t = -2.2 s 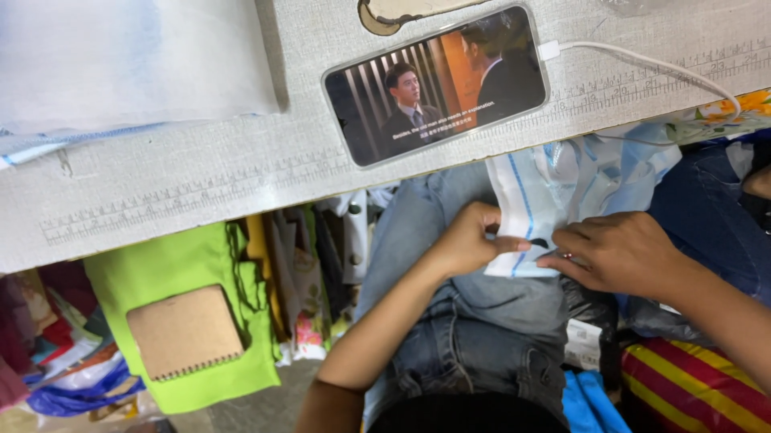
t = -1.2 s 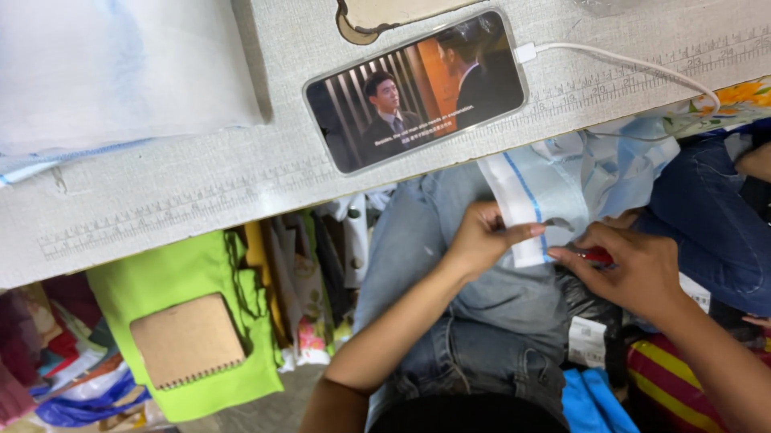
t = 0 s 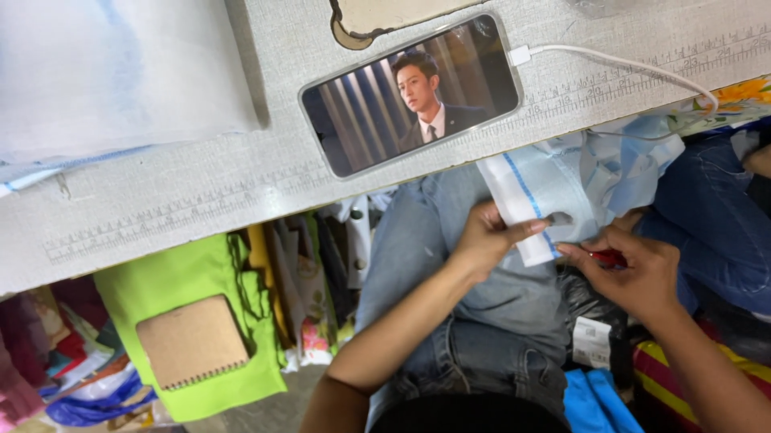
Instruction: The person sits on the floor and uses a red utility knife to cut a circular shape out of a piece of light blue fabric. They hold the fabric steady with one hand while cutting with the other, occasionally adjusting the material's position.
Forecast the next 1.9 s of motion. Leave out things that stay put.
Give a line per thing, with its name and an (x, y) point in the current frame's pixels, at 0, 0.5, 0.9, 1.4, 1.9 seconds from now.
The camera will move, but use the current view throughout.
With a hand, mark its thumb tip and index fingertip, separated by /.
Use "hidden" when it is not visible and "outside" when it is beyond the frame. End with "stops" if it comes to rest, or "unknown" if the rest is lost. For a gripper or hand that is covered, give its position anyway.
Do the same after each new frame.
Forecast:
light blue and white curtain fabric: (569, 188) (576, 185) (580, 182) (581, 177) (579, 175)
red utility knife: (606, 257) (603, 258) (601, 253) (594, 248) (616, 201)
left hand: (543, 226)/(537, 217) (541, 215)/(547, 207) (544, 215)/(551, 206) (550, 212)/(559, 203) (576, 215)/(581, 217)
right hand: (563, 250)/(589, 250) (569, 243)/(588, 250) (572, 230)/(590, 245) (576, 219)/(583, 236) (600, 187)/(625, 183)

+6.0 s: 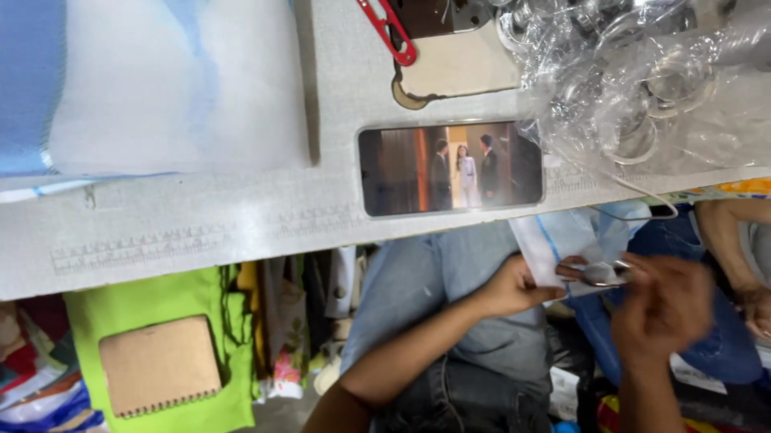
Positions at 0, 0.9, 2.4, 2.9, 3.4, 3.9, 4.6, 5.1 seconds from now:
light blue and white curtain fabric: (564, 241) (567, 243) (597, 243) (584, 252) (582, 249) (578, 249) (578, 254) (593, 265)
silver grommet ring: (600, 275) (576, 277) (591, 289) hidden hidden hidden (489, 275) (585, 286)
left hand: (565, 295)/(578, 264) (563, 288)/(567, 281) (576, 284)/(550, 285) (540, 336)/(535, 340) (489, 292)/(492, 298) (474, 286)/(483, 278) (482, 272)/(477, 270) (546, 289)/(561, 263)
right hand: (641, 269)/(628, 256) (594, 269)/(600, 284) (561, 292)/(614, 272) (549, 338)/(515, 297) (500, 289)/(507, 289) (488, 271)/(499, 269) (491, 284)/(488, 252) (604, 310)/(600, 298)

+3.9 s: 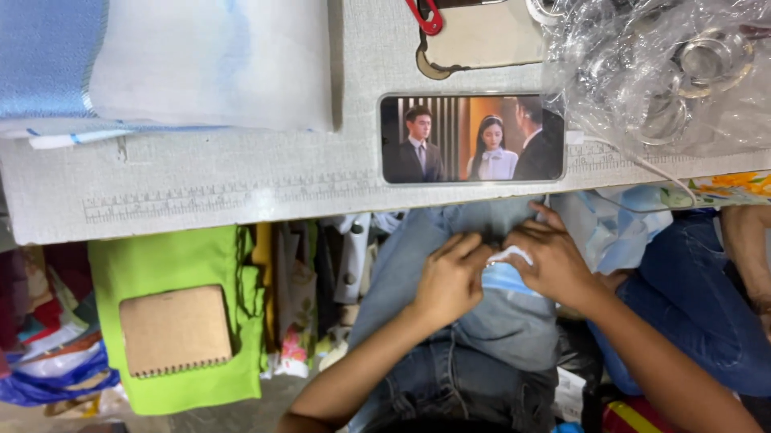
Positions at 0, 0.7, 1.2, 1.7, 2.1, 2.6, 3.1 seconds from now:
light blue and white curtain fabric: (590, 235) (590, 239) (605, 248) (706, 289) (636, 353) (488, 288) (491, 286)
silver grommet ring: hidden (498, 257) (594, 269) hidden hidden hidden hidden
left hand: (482, 266)/(491, 258) (491, 253)/(486, 250) (554, 268)/(571, 242) (588, 224)/(596, 215) (501, 372)/(502, 354) (371, 287)/(374, 268) (372, 278)/(418, 258)
right hand: (498, 255)/(509, 253) (500, 268)/(498, 235) (612, 294)/(609, 282) unknown

